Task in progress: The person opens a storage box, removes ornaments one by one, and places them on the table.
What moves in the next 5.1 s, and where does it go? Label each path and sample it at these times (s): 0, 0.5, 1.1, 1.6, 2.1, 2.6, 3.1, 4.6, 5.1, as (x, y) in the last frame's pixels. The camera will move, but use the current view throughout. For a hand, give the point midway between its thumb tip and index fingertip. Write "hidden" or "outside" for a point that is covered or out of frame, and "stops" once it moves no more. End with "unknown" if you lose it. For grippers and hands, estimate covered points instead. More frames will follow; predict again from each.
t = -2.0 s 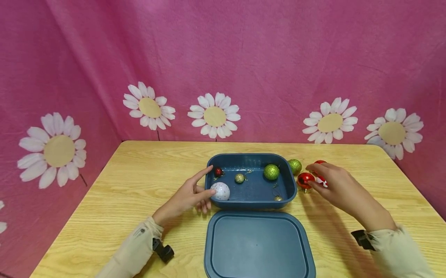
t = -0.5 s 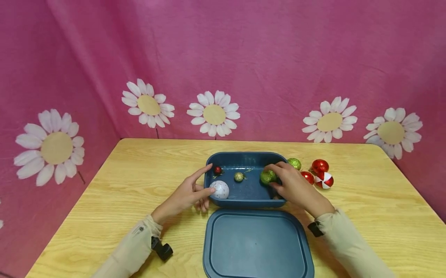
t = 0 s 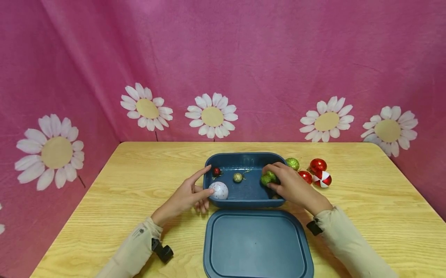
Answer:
green glitter ball ornament: (268, 178) (268, 179) (274, 170) (289, 155) (307, 153) (306, 162) (306, 165) stops
right hand: (266, 177) (266, 175) (270, 170) (287, 154) (304, 153) (303, 160) (304, 161) (258, 190) (261, 193)

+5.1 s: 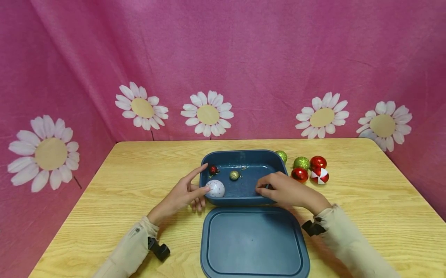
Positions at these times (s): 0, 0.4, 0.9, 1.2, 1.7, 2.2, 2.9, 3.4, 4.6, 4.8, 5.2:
small gold ball ornament: hidden (266, 183) (276, 180) (282, 174) (302, 172) (304, 179) (300, 186) stops
right hand: (257, 191) (263, 184) (271, 181) (278, 173) (298, 171) (300, 179) (296, 185) (298, 180) (234, 179) (228, 178) (214, 183)

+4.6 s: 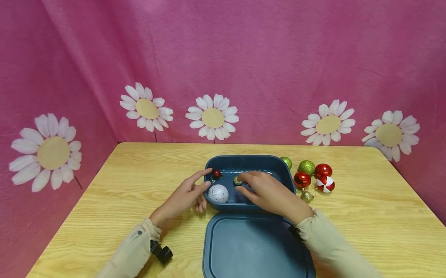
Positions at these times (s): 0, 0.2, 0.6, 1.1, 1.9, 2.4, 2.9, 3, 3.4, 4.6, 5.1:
white speckled ball ornament: (218, 194) (218, 194) (217, 193) (220, 192) (221, 191) (222, 190) (233, 189) (234, 191) (242, 190) (305, 179) (324, 188)
right hand: (239, 184) (233, 183) (219, 188) (220, 189) (221, 187) (223, 188) (233, 188) (236, 188) (242, 188) (308, 180) (322, 187)

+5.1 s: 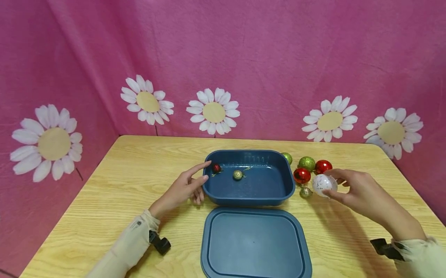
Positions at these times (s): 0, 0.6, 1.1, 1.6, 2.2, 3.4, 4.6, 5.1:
white speckled ball ornament: (324, 185) (319, 192) stops
right hand: (321, 183) (318, 187) (321, 183) (319, 178) (288, 172) (239, 175) (241, 178) (245, 177)

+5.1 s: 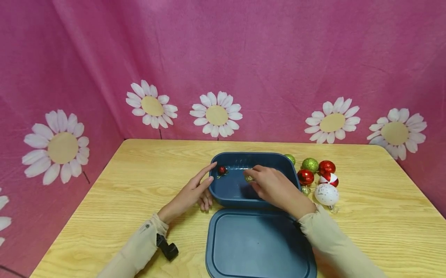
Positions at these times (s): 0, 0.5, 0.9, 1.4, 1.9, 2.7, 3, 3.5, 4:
small gold glitter ball ornament: (249, 178) (272, 178) (279, 177) (295, 166) (317, 160) (316, 170) (314, 177) stops
right hand: (248, 179) (270, 181) (277, 178) (292, 168) (314, 161) (314, 168) (314, 168) (313, 166) (304, 166)

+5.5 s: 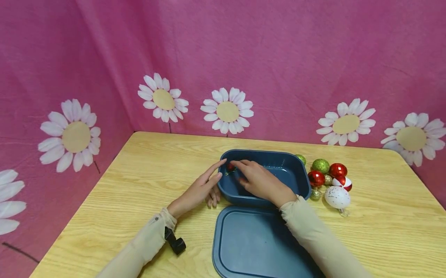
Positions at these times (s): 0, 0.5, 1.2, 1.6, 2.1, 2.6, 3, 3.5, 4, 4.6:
small red ball ornament: (231, 166) (232, 165) (237, 178) (237, 177) (239, 171) (255, 174) (273, 175) (306, 171) (328, 171) (326, 180)
right hand: (236, 169) (233, 175) (235, 178) (236, 176) (240, 173) (254, 175) (272, 177) (301, 172) (323, 172) (323, 180)

